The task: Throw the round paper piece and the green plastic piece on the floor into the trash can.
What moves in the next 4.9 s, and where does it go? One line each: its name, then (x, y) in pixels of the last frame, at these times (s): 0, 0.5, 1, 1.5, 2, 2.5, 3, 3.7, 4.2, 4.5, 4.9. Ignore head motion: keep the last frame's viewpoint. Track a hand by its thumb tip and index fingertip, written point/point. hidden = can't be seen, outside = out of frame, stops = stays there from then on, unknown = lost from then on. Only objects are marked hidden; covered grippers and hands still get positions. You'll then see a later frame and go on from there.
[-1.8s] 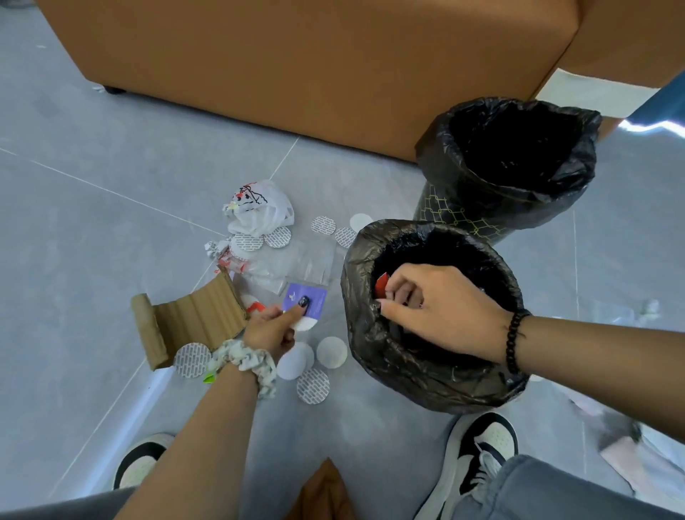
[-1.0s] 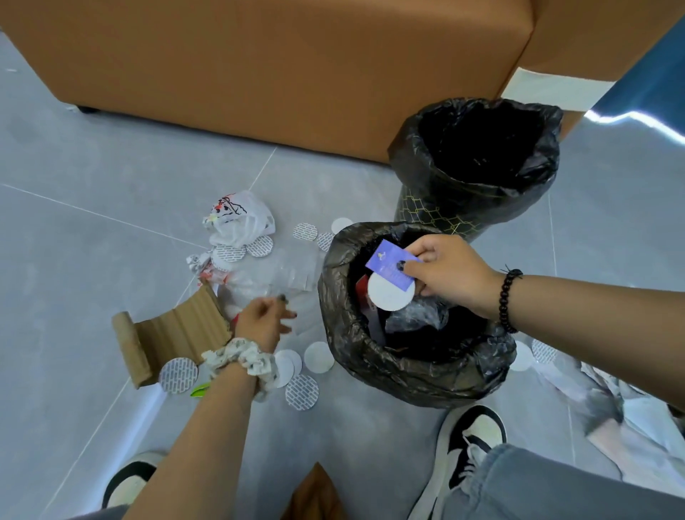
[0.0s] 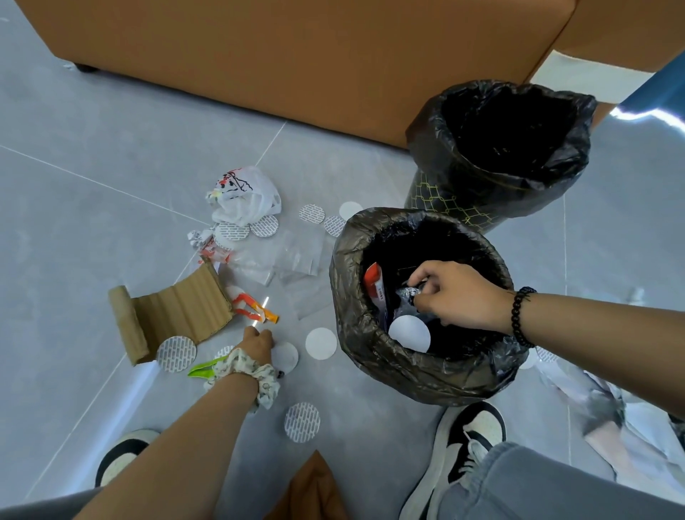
white round paper piece: (284, 357) (312, 431) (280, 388) (164, 374) (168, 351) (162, 363) (163, 371) (204, 285) (318, 293) (366, 279) (401, 267)
printed round paper piece: (302, 421) (284, 407) (268, 393) hidden hidden hidden hidden hidden hidden hidden hidden
printed round paper piece: (177, 354) (177, 354) (177, 354) (177, 354) (177, 354) (178, 347) (180, 355) (250, 284) (389, 322) (433, 298) (478, 275)
white round paper piece: (321, 343) (321, 343) (321, 343) (318, 344) (245, 359) (232, 365) (240, 366) (480, 225) hidden hidden hidden
green plastic piece with printed disc: (207, 368) (207, 368) (207, 368) (207, 368) (207, 368) (212, 369) (230, 377) (447, 240) (404, 273) stops
left hand: (277, 358)/(268, 343) (312, 415)/(314, 401) (288, 394)/(271, 387) (174, 370)/(177, 387) (177, 343)/(179, 359) (173, 356)/(176, 370) (173, 361)/(171, 376) (227, 281)/(224, 284) (337, 296)/(331, 276) (374, 284)/(379, 269) (421, 270)/(412, 268)
right hand: (415, 298)/(408, 286) (380, 309)/(360, 305) (333, 412)/(330, 395) (317, 345)/(320, 323) (234, 367)/(240, 336) (228, 371)/(230, 351) (236, 369)/(241, 360) (471, 229)/(464, 233) (472, 212)/(468, 217) (443, 267)/(434, 260) (485, 261)/(477, 260)

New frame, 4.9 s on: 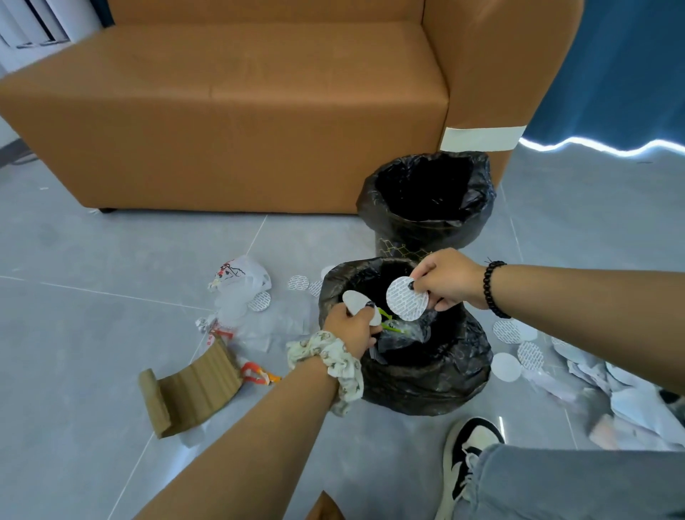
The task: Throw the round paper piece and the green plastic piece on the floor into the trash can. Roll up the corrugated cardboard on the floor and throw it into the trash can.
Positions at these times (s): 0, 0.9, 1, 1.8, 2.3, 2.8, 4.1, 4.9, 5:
white round paper piece: (361, 307) hidden hidden (368, 338) stops
printed round paper piece: (407, 298) hidden hidden (398, 343) stops
brown corrugated cardboard: (193, 390) (193, 390) (195, 383) (240, 305) (212, 344) (257, 383) (258, 405) (255, 407) (262, 409)
left hand: (370, 305)/(366, 305) (163, 370)/(129, 395) (191, 399)/(160, 393) (143, 202)/(168, 143) (48, 226)/(76, 188) (128, 315)/(154, 301) (113, 375)/(192, 346) (136, 399)/(180, 341) (140, 386)/(189, 352)
right hand: (416, 287)/(410, 288) (353, 323)/(361, 338) (345, 326)/(352, 340) (233, 155)/(231, 121) (180, 209)/(150, 157) (175, 279)/(152, 246) (187, 310)/(199, 303) (203, 341)/(168, 291) (215, 342)/(171, 288)

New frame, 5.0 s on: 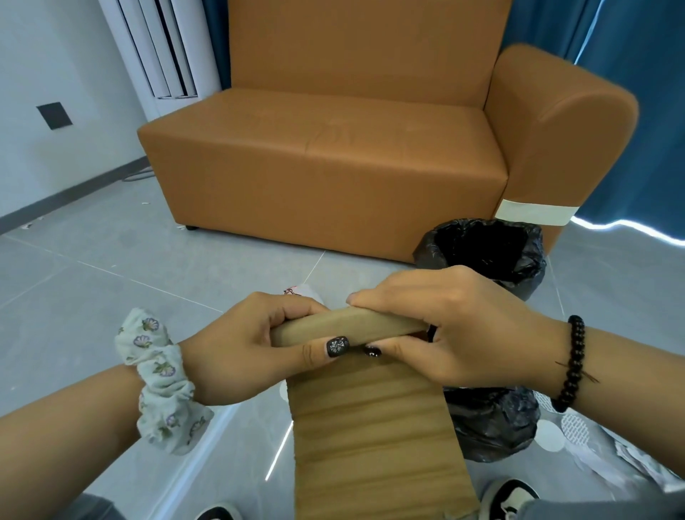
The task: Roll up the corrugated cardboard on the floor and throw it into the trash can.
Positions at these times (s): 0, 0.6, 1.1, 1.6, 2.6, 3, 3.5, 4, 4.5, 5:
brown corrugated cardboard: (369, 399) (370, 399) (354, 376) (356, 363) (345, 349) (350, 342) (395, 307) (449, 328) (431, 345) (426, 344)
left hand: (341, 350)/(348, 340) (345, 331)/(315, 361) (344, 346)/(342, 322) (342, 349)/(346, 312) (354, 380)/(340, 359) (357, 385)/(335, 366) (340, 360)/(328, 322) (326, 371)/(321, 346) (321, 349)/(320, 332) (328, 344)/(326, 331)
right hand: (372, 335)/(345, 295) (368, 318)/(345, 292) (372, 329)/(345, 294) (369, 334)/(347, 283) (368, 354)/(336, 304) (372, 362)/(336, 304) (411, 295)/(422, 284) (450, 322)/(465, 307) (433, 341)/(434, 332) (422, 343)/(424, 331)

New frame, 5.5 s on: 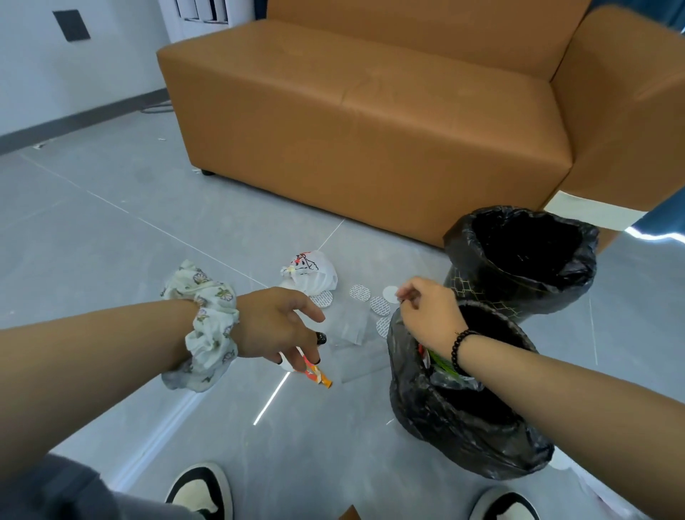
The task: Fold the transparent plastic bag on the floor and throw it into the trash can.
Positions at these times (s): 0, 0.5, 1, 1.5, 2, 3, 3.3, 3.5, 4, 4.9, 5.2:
transparent plastic bag: (361, 361) (361, 361) (363, 359) (343, 335) (382, 345) (389, 349) (395, 351) (416, 381) (410, 351) (413, 368) (404, 355)
left hand: (323, 338)/(327, 323) (286, 357)/(287, 348) (290, 356)/(297, 337) (282, 337)/(292, 317) (350, 263)/(354, 232) (366, 282)/(388, 277) (393, 286)/(396, 292) (377, 295)/(392, 277) (364, 307)/(384, 275) (389, 274)/(382, 280) (395, 311)/(386, 276)
right hand: (409, 300)/(398, 299) (357, 369)/(354, 364) (331, 399)/(328, 365) (347, 371)/(342, 360) (412, 300)/(387, 299) (472, 299)/(465, 253) (461, 323)/(444, 287) (489, 290)/(463, 271) (486, 304)/(464, 289) (471, 310)/(458, 307) (462, 331)/(447, 277)

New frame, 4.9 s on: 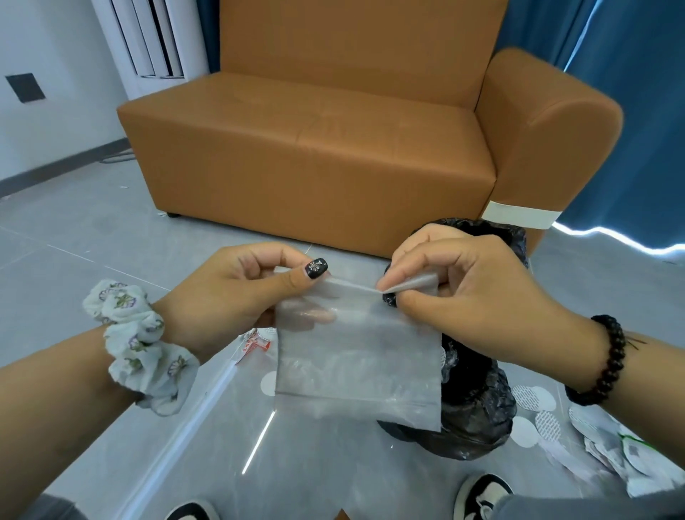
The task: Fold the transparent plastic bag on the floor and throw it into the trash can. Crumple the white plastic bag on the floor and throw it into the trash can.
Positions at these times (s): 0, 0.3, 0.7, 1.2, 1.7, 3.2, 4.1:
transparent plastic bag: (359, 348) (349, 338) (361, 333) (356, 318) (350, 315) (439, 296) (410, 327)
left hand: (327, 276)/(326, 283) (332, 301)/(325, 278) (328, 293)/(336, 279) (338, 296)/(333, 276) (340, 308)/(335, 279) (324, 370)/(336, 344) (308, 324)/(308, 336)
right hand: (394, 297)/(380, 294) (381, 310)/(372, 275) (394, 294)/(374, 281) (392, 302)/(373, 275) (380, 297)/(368, 271) (456, 274)/(448, 269) (410, 321)/(411, 324)

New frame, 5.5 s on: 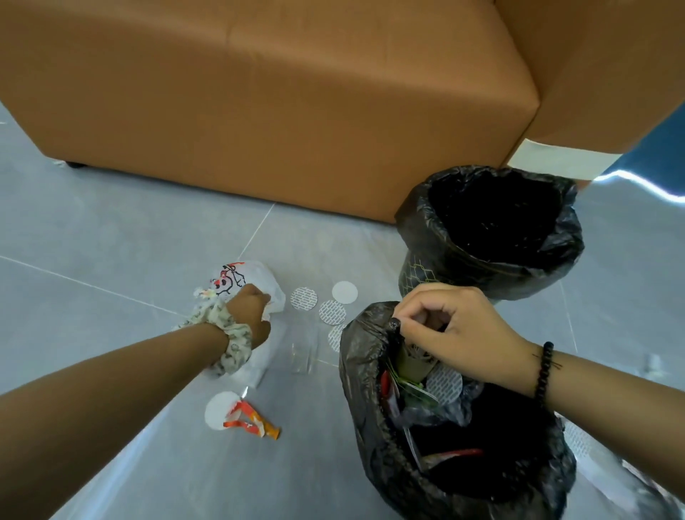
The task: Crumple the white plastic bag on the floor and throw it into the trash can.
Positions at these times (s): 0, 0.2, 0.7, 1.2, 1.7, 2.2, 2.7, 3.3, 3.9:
white printed plastic bag: (244, 285) (263, 311) (347, 472) hidden hidden hidden hidden hidden hidden
left hand: (268, 318)/(266, 293) (264, 274)/(279, 268) unknown
right hand: (397, 322)/(399, 334) (386, 301)/(381, 300) (392, 197)/(422, 242) unknown

